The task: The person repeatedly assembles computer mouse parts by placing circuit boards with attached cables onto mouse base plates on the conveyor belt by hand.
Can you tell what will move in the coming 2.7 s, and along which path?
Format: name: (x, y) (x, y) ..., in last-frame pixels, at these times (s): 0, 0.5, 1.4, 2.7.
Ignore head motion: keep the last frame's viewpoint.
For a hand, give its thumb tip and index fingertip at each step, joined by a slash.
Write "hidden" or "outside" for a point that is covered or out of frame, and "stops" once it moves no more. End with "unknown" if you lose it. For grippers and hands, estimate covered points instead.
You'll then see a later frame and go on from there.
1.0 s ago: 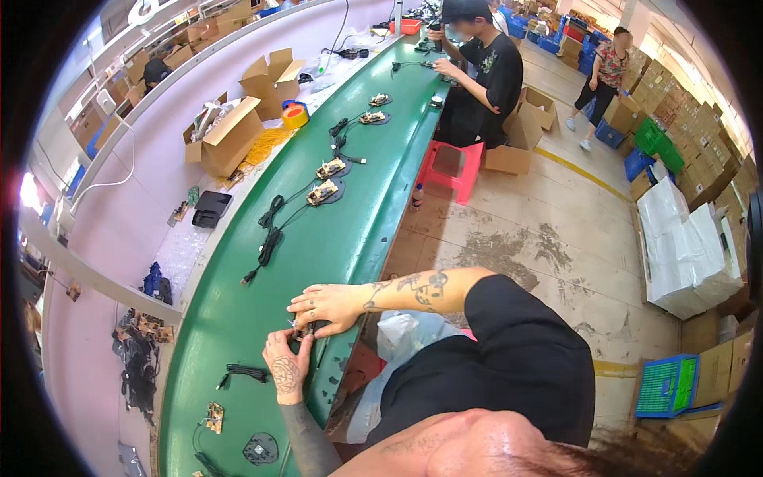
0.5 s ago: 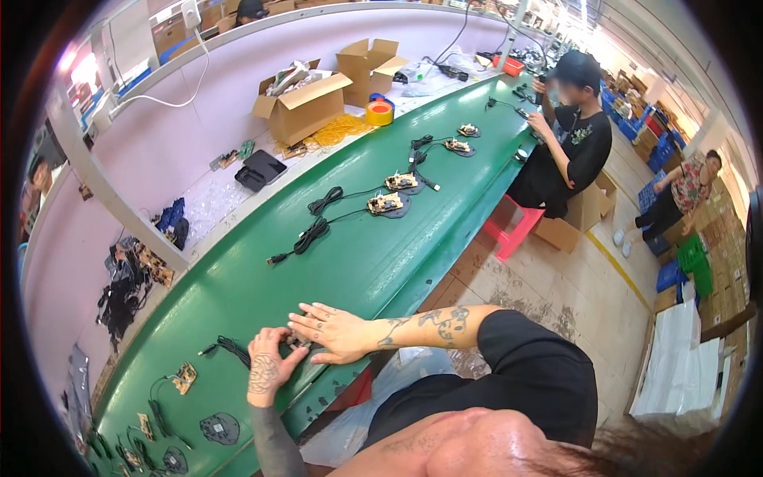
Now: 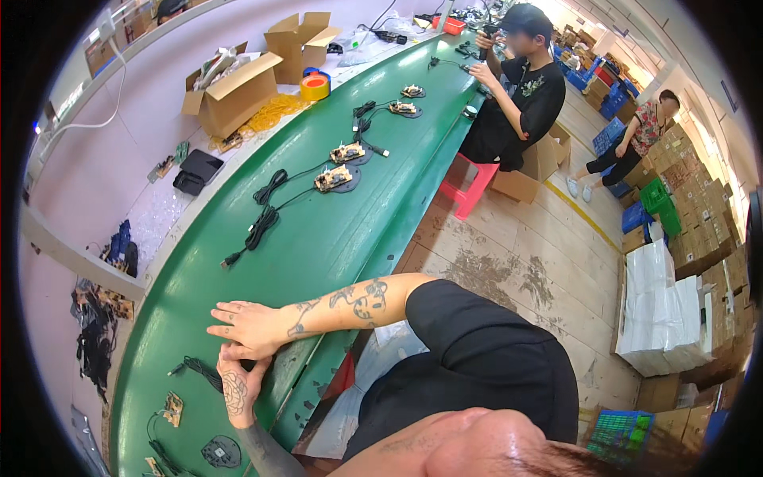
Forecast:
black mouse base plate with circuit board and cable: hidden hidden (263, 303) (224, 333)
left hand: (267, 357)/(245, 342) (277, 339)/(253, 331) (270, 320)/(246, 317) (200, 356)/(206, 345)
right hand: (228, 355)/(211, 325) (241, 330)/(223, 319) (228, 269)/(220, 264) (229, 327)/(225, 322)

